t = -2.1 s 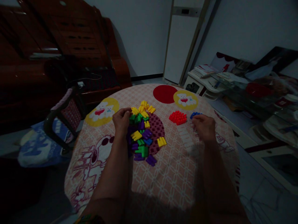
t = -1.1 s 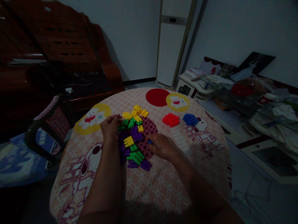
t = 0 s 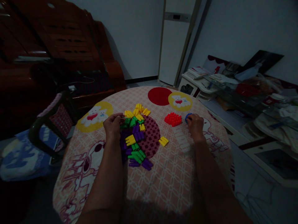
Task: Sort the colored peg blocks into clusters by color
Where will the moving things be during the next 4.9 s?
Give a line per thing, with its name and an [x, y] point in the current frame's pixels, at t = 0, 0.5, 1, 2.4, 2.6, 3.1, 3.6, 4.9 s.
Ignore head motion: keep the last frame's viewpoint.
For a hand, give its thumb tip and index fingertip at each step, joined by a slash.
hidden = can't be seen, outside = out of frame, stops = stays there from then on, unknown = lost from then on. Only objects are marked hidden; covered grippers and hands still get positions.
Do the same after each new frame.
purple peg block: [147, 164] [147, 164] [147, 163] [185, 129] [185, 129] [168, 143] hidden [156, 155]
left hand: [120, 118]/[122, 115] [115, 117]/[116, 114] [104, 118]/[101, 115] [108, 118]/[106, 115] [109, 119]/[106, 115] [100, 120]/[97, 117] [99, 121]/[96, 117] [114, 122]/[113, 120]
right hand: [188, 119]/[186, 120] [171, 126]/[171, 127] [150, 167]/[145, 161] [186, 128]/[188, 128] [188, 128]/[189, 128] [168, 139]/[169, 140] [133, 148]/[127, 140] [166, 139]/[163, 138]

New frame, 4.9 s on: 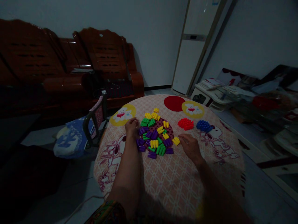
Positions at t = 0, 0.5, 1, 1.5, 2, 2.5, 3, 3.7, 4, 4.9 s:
green peg block: [144, 123] [150, 123] [154, 128] [172, 135] [187, 132] [186, 134] [186, 133] [185, 132] [185, 133] [185, 135]
green peg block: [151, 123] [151, 123] [151, 123] [151, 123] [151, 123] [151, 123] [156, 127] [158, 124] [164, 126] [183, 131]
left hand: [137, 120]/[136, 119] [152, 127]/[152, 123] [156, 130]/[157, 127] [170, 135]/[170, 132] [142, 125]/[142, 123] [143, 126]/[143, 123] [154, 129]/[153, 125] [153, 125]/[153, 123] [161, 127]/[160, 125] [179, 134]/[180, 131]
right hand: [180, 138]/[176, 137] [180, 143]/[176, 140] [181, 144]/[177, 140] [177, 139]/[174, 133] [189, 135]/[188, 131] [188, 136]/[187, 131] [188, 136]/[186, 131] [187, 136]/[186, 130] [186, 137]/[185, 132] [183, 136]/[183, 130]

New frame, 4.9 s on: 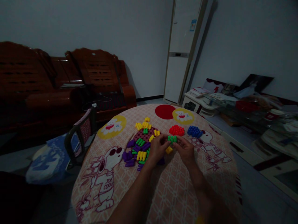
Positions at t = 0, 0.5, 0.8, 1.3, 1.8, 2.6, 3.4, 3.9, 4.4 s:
green peg block: [172, 139] [186, 136] [183, 139] [179, 142] [180, 143] hidden hidden hidden hidden
green peg block: [140, 142] [140, 142] [140, 142] [140, 142] [140, 141] [171, 140] [180, 142] hidden hidden
left hand: [170, 142]/[170, 139] [157, 134]/[157, 131] [152, 136]/[153, 132] [142, 135]/[142, 132] [142, 142]/[141, 138] [169, 143]/[166, 143] [137, 134]/[138, 132] [124, 139]/[125, 138] [147, 151]/[153, 148]
right hand: [174, 143]/[174, 137] [186, 138]/[186, 137] [184, 141]/[183, 140] [182, 141]/[179, 144] [186, 141]/[183, 142] [170, 146]/[169, 146] [184, 142]/[183, 142] [184, 142]/[184, 145] [188, 141]/[186, 142]

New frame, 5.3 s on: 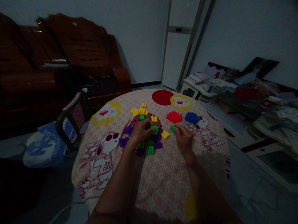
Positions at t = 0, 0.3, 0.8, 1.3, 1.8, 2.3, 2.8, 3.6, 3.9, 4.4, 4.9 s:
green peg block: [154, 130] [163, 133] [170, 131] [173, 129] [173, 129] hidden hidden hidden hidden hidden hidden
green peg block: [149, 150] [149, 150] [149, 150] [149, 150] [149, 150] [149, 150] [155, 150] [182, 136] [181, 133] [179, 132] [175, 132]
left hand: [154, 130]/[153, 127] [162, 133]/[162, 131] [165, 133]/[166, 128] [163, 130]/[162, 129] [156, 127]/[157, 126] [136, 124]/[137, 122] stops
right hand: [176, 128]/[174, 126] [163, 135]/[161, 132] [174, 131]/[174, 132] [172, 132]/[174, 134] [173, 133]/[174, 132] [153, 145]/[153, 143] [153, 152]/[152, 149] [185, 139]/[185, 137] [184, 136]/[184, 135] [181, 135]/[182, 134] [182, 134]/[180, 135]

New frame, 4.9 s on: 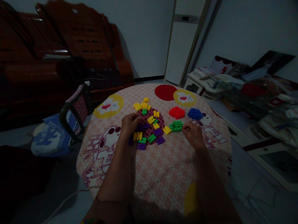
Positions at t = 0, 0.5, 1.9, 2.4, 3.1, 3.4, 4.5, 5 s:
left hand: [140, 118]/[141, 118] [140, 118]/[141, 118] [174, 131]/[176, 120] [175, 131]/[176, 120] [145, 127]/[144, 117] [129, 127]/[130, 116] [130, 131]/[135, 127] [132, 126]/[133, 121]
right hand: [184, 130]/[183, 131] [184, 131]/[183, 131] [185, 129]/[185, 125] [183, 131]/[182, 121] [162, 135]/[159, 133] [150, 146]/[149, 144] [154, 141]/[152, 142] [154, 140]/[152, 140]

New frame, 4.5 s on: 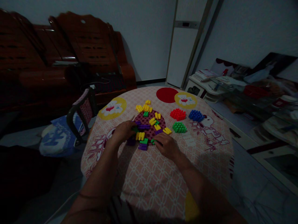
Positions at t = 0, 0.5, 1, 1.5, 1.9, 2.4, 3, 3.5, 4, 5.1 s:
green peg block: [135, 128] [134, 126] [165, 125] [169, 126] [180, 131] [180, 132] hidden hidden hidden hidden
green peg block: [153, 141] [153, 141] [153, 141] [153, 141] [153, 141] [153, 141] [155, 139] [159, 128] [166, 127] [172, 128]
left hand: [132, 132]/[137, 128] [134, 127]/[135, 122] [164, 126]/[160, 124] [167, 131]/[163, 127] [163, 128]/[162, 125] [158, 126]/[158, 124] [155, 140]/[157, 135] [160, 131]/[156, 128] [167, 130]/[161, 128] [154, 122]/[155, 119]
right hand: [155, 142]/[153, 143] [155, 141]/[153, 141] [165, 130]/[164, 133] [171, 129]/[172, 128] [185, 135]/[184, 135] [184, 134]/[182, 133] [168, 137]/[167, 137] [159, 137]/[159, 137] [168, 131]/[169, 130] [174, 128]/[173, 130]

